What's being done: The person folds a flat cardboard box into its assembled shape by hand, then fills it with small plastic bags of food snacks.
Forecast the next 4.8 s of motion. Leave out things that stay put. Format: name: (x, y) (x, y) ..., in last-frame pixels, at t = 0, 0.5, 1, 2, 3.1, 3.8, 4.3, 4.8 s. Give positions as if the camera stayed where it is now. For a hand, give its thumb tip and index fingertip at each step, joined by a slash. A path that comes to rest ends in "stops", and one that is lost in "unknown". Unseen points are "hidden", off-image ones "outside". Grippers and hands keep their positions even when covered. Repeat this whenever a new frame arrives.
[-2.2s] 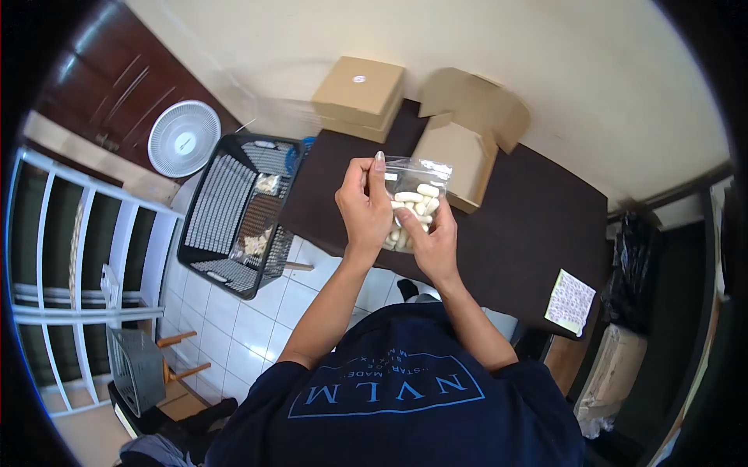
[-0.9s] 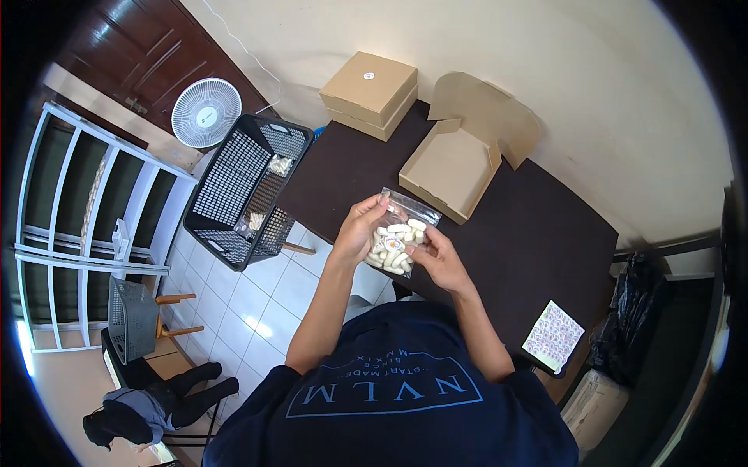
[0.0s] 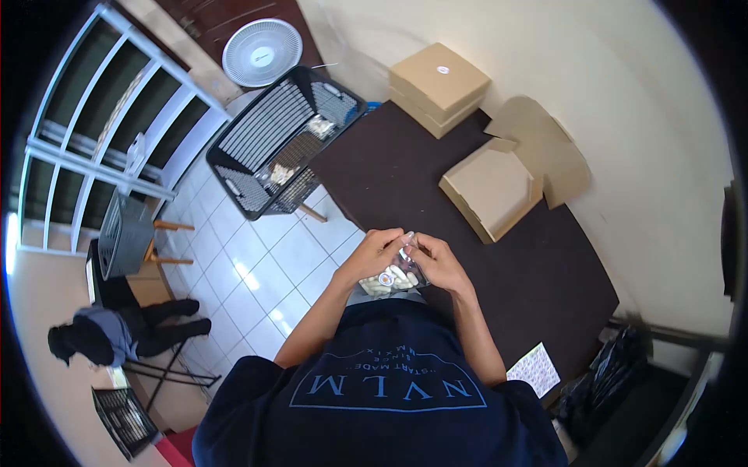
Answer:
clear bag of white snacks: (394, 272) (381, 262) (334, 215) (419, 234) (491, 180) (474, 183) stops
clear bag of white snacks: hidden hidden hidden hidden hidden hidden (268, 166) (298, 176)
left hand: (407, 237)/(405, 248) (383, 217)/(377, 237) (306, 187)/(317, 202) (413, 245)/(415, 229) (345, 224)/(346, 223) (291, 212)/(294, 212) (256, 156)/(258, 158) (294, 178)/(293, 171)
right hand: (409, 248)/(407, 252) (393, 241)/(394, 248) (434, 249)/(437, 259) (423, 244)/(415, 246) (495, 183)/(495, 179) (468, 179)/(474, 179) (470, 173)/(474, 176) (462, 207)/(463, 216)

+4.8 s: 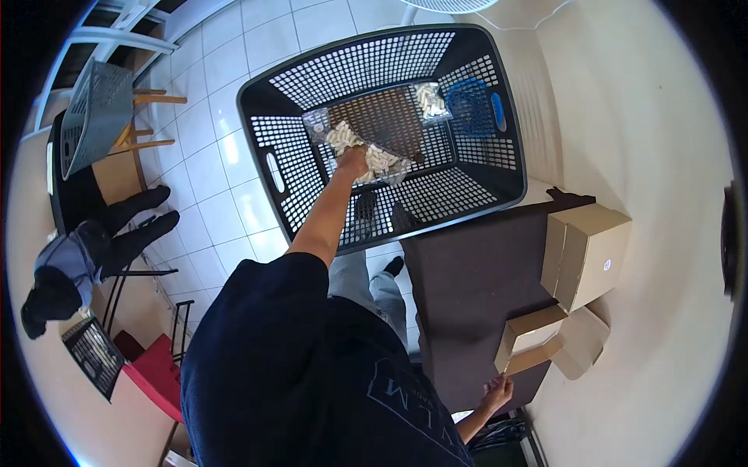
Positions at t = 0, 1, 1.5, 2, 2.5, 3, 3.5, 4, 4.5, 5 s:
clear bag of white snacks: (369, 161) (477, 211) (537, 403) (520, 435) (483, 466) (425, 461) (402, 466) (392, 465) (389, 457) (382, 447)
left hand: (365, 168)/(365, 151) (452, 201)/(459, 199) (512, 437)/(509, 428) (502, 450)/(501, 446) outside outside/(437, 466) outside outside (405, 466)/(400, 461) (408, 458)/(402, 451)
right hand: (506, 373)/(502, 378) (501, 324)/(483, 318) (526, 410)/(537, 398) (511, 451)/(518, 445) outside outside outside outside (385, 465)/(397, 462) (403, 456)/(403, 452)

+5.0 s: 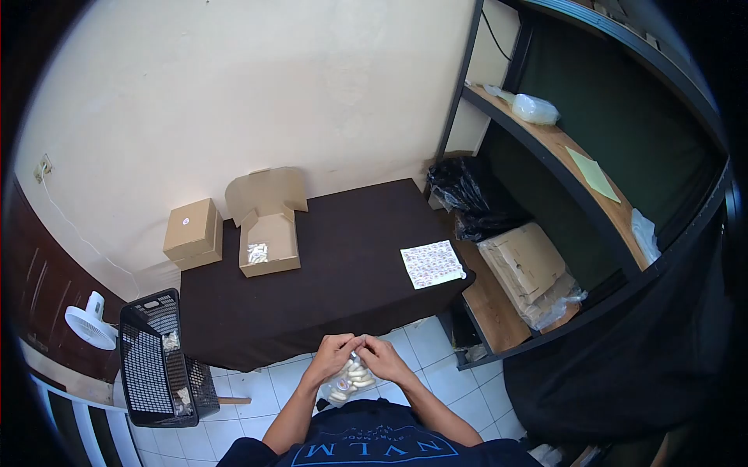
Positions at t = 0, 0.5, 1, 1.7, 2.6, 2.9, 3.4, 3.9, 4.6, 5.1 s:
clear bag of white snacks: (349, 378) (289, 362) (247, 326) (262, 266) (266, 226) (257, 232) (255, 227) (259, 230) (260, 232) (258, 236)
left hand: (358, 338)/(355, 349) (283, 325)/(280, 340) (222, 308)/(234, 315) (264, 266)/(267, 270) (247, 290)/(250, 296) (251, 307)/(253, 314) (249, 313)/(249, 320) (249, 323)/(249, 331) (242, 336)/(243, 345) (233, 335)/(234, 343)
right hand: (358, 346)/(358, 347) (312, 354)/(316, 361) (258, 333)/(259, 325) (270, 269)/(268, 272) (266, 229)/(267, 230) (257, 239)/(257, 244) (253, 237)/(251, 226) (249, 250)/(249, 237) stops

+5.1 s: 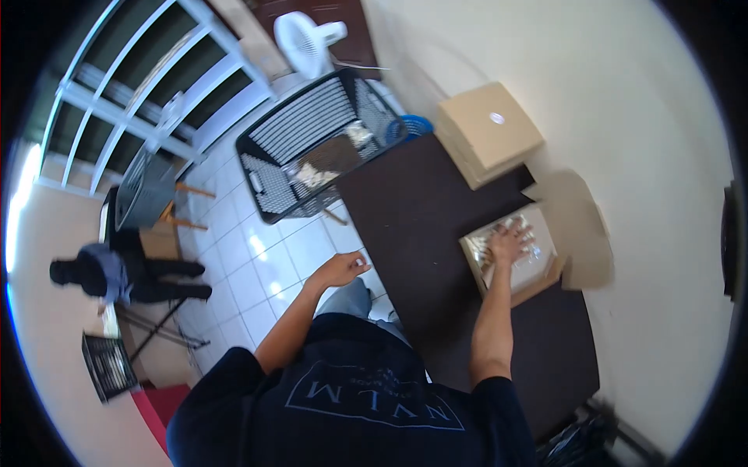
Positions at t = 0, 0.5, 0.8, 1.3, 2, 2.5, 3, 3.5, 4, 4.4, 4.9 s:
clear bag of white snacks: hidden (335, 179) (335, 179) (336, 176) (345, 158) (344, 118) (420, 262) (466, 342) (418, 310) (363, 299) (314, 266)
left hand: (369, 267)/(364, 264) (293, 178)/(297, 179) (294, 163)/(295, 163) (329, 178)/(336, 169) (341, 166)/(337, 159) (337, 124)/(344, 115) (407, 271)/(425, 255) (487, 309)/(490, 308) (441, 295)/(429, 301) (386, 272)/(382, 281) (321, 226)/(317, 241)
right hand: (502, 227)/(519, 219) (510, 223)/(530, 223) (536, 236)/(546, 240) (447, 324)/(446, 332) (398, 294)/(399, 303) (358, 148)/(380, 141) (418, 260)/(430, 259) (478, 344)/(480, 341) (435, 328)/(434, 324) (382, 280)/(381, 284) (339, 269)/(339, 281)

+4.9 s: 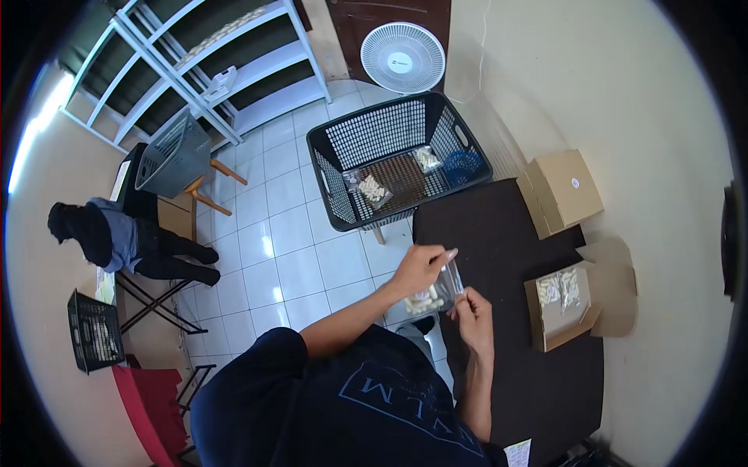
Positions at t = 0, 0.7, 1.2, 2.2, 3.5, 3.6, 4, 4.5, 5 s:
clear bag of white snacks: (432, 291) (430, 286) (447, 314) (581, 316) stops
left hand: (451, 253)/(438, 266) (424, 289)/(429, 286) (446, 309)/(455, 305) (493, 316)/(490, 314) (542, 284)/(538, 284) (575, 276)/(572, 273) (589, 272)/(582, 265) stops
right hand: (458, 297)/(455, 308) (425, 299)/(428, 293) (437, 328)/(440, 320) (582, 317)/(587, 313) (605, 337)/(599, 345) (601, 333)/(596, 339) (596, 320)/(594, 330) (598, 324)/(596, 328) (608, 328)/(605, 333)

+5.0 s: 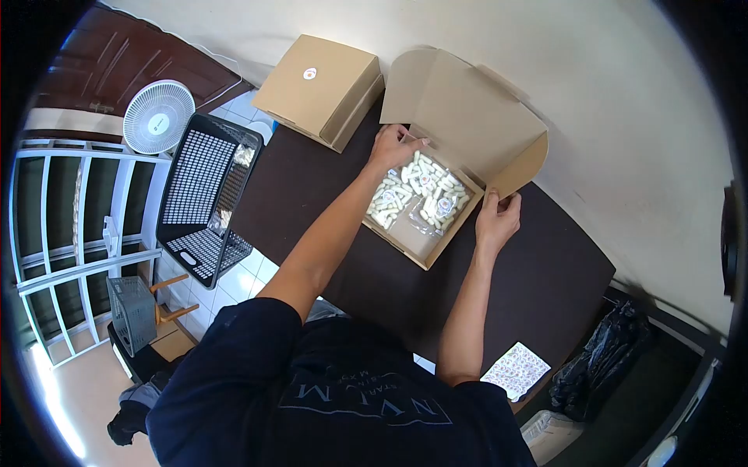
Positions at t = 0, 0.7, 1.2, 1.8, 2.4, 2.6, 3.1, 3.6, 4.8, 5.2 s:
open cardboard box with hinged lid: (422, 197) (419, 169) (415, 164) (415, 164) (415, 164) (415, 164) (415, 164) (415, 164) (415, 164) (419, 158)
clear bag of white snacks: (223, 218) (223, 218) (223, 218) (221, 218) (228, 226) (222, 211) (180, 206) (227, 227) (342, 245) (396, 269)
left hand: (425, 143)/(409, 136) (363, 170)/(369, 167) (290, 226)/(291, 214) (217, 223)/(218, 213) (230, 219)/(230, 218) (217, 200)/(215, 200) (161, 191)/(167, 198) (201, 199)/(211, 212) (329, 252)/(333, 242) (355, 185)/(362, 170)
right hand: (496, 189)/(500, 195) (485, 162)/(488, 157) (495, 170)/(519, 171) (386, 291)/(397, 290) (301, 289)/(310, 290) (256, 255)/(264, 255) (169, 204)/(179, 186) (220, 197)/(218, 202) (342, 259)/(345, 245) (395, 280)/(402, 255)

